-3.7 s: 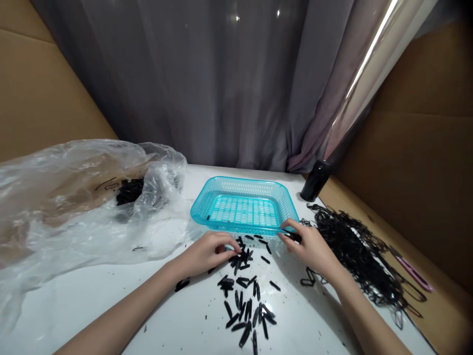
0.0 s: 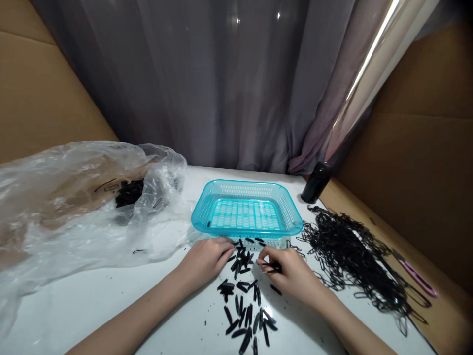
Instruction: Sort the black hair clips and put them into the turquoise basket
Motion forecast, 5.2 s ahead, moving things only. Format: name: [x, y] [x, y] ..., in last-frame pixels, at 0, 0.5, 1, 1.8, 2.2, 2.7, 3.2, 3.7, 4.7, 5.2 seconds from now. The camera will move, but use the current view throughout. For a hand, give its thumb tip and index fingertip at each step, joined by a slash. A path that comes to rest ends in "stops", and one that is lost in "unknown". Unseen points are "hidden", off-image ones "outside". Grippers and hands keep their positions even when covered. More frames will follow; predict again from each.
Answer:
left hand: [233, 248]/[236, 253] [234, 251]/[244, 246] [242, 264]/[247, 248] [232, 241]/[244, 223] [232, 244]/[242, 240] [234, 249]/[238, 247] [244, 250]/[243, 255] [253, 264]/[250, 274] [226, 252]/[231, 249] [234, 255]/[238, 254]
right hand: [269, 269]/[260, 268] [269, 269]/[260, 267] [268, 271]/[259, 268] [267, 273]/[260, 271] [267, 275]/[259, 271] [266, 274]/[259, 272] [262, 262]/[255, 254] [254, 256]/[255, 264] [256, 251]/[255, 254] [256, 253]/[256, 254]

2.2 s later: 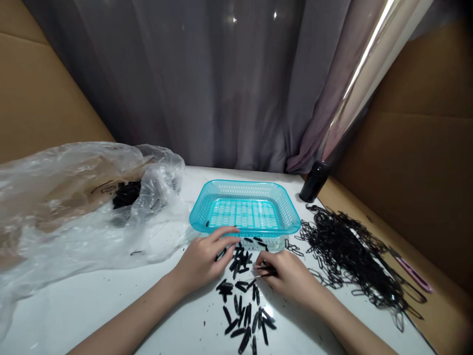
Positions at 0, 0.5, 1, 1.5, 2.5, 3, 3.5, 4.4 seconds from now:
bunch of black hair clips: [270, 269] [269, 270] [272, 263] [275, 261] [275, 258] [275, 259] stops
left hand: [231, 245]/[240, 240] [232, 249]/[236, 247] [243, 250]/[241, 255] [252, 264]/[248, 274] [225, 252]/[229, 249] [232, 255]/[236, 254] [240, 265]/[245, 261] [222, 224]/[223, 220]
right hand: [265, 274]/[257, 271] [265, 274]/[257, 271] [261, 262]/[253, 253] [253, 255]/[254, 264] [255, 251]/[254, 254] [254, 253]/[254, 254] [252, 265]/[249, 267] [254, 257]/[252, 254]

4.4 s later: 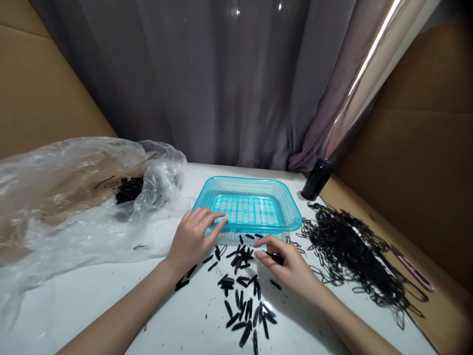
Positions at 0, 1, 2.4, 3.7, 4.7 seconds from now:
left hand: [224, 220]/[225, 216] [226, 251]/[227, 253] [220, 219]/[219, 219] [243, 263]/[245, 245] [244, 281]/[257, 251]
right hand: [256, 253]/[253, 250] [256, 254]/[253, 250] [253, 253]/[252, 262] [254, 253]/[253, 264] [258, 249]/[255, 249]

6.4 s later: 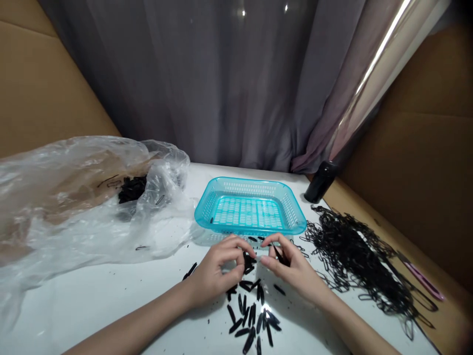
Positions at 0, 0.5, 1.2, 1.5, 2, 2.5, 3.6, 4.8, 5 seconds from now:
bunch of black hair clips: [282, 257] [272, 243] [280, 260] [280, 262] [285, 269] [285, 271] [292, 269] [288, 270] [288, 270]
black hair clip: hidden [245, 247] [248, 248] [247, 245] [248, 247] [249, 251] [252, 259] [251, 254] [251, 254]
left hand: [244, 264]/[238, 280] [244, 249]/[248, 261] [249, 254]/[246, 253] [247, 250]/[250, 240] [247, 251]/[247, 249] [248, 252]/[250, 253] [249, 259]/[248, 263] [248, 255]/[243, 260] [247, 257]/[243, 261]
right hand: [260, 255]/[261, 248] [273, 242]/[264, 261] [267, 260]/[256, 251] [266, 260]/[257, 252] [266, 262]/[255, 252] [267, 260]/[256, 254] [268, 267]/[254, 261] [269, 263]/[258, 257] [268, 265]/[257, 259]

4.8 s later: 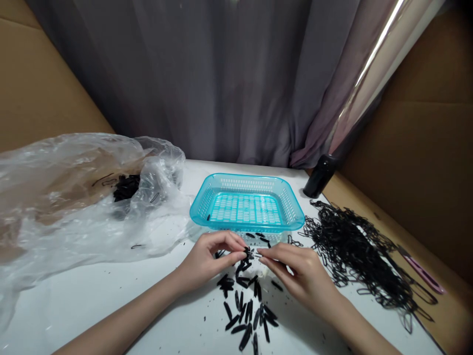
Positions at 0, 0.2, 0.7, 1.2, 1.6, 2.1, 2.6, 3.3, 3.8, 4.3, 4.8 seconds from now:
bunch of black hair clips: [285, 267] [285, 267] [286, 271] [291, 272] [293, 273] [291, 274] [290, 275] [291, 276] [291, 274] [288, 273] [287, 263]
left hand: [244, 252]/[239, 257] [244, 254]/[239, 258] [245, 257]/[239, 261] [245, 258]/[238, 260] [242, 256]/[236, 258] [241, 256]/[232, 260] [242, 258]/[233, 263] [240, 259]/[235, 264] [241, 259]/[237, 267] [242, 259]/[238, 266] [246, 248]/[234, 253]

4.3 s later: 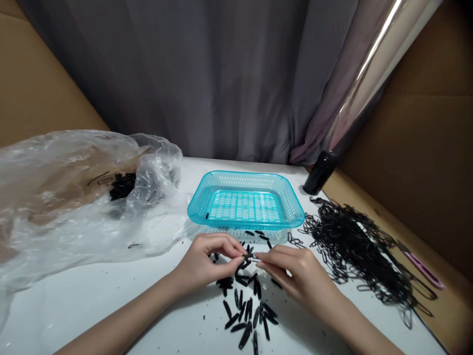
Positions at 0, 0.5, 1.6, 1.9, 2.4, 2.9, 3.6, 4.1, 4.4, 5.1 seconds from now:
bunch of black hair clips: [287, 271] [286, 261] [281, 253] [283, 258] [284, 266] [288, 272] hidden hidden hidden hidden
black hair clip: hidden hidden hidden [239, 254] [245, 258] [246, 260] [247, 258] [249, 253] [248, 255] [249, 258]
left hand: [241, 258]/[236, 265] [245, 247]/[233, 252] [240, 262]/[227, 267] [238, 257]/[225, 263] [244, 260]/[238, 268] [247, 267]/[241, 268] [246, 261]/[248, 255] [244, 254]/[250, 249] [244, 256]/[247, 255] [246, 258]/[249, 259]
right hand: [263, 263]/[252, 262] [261, 258]/[254, 247] [267, 247]/[263, 248] [267, 251]/[264, 257] [262, 259]/[258, 263] [268, 262]/[258, 259] stops

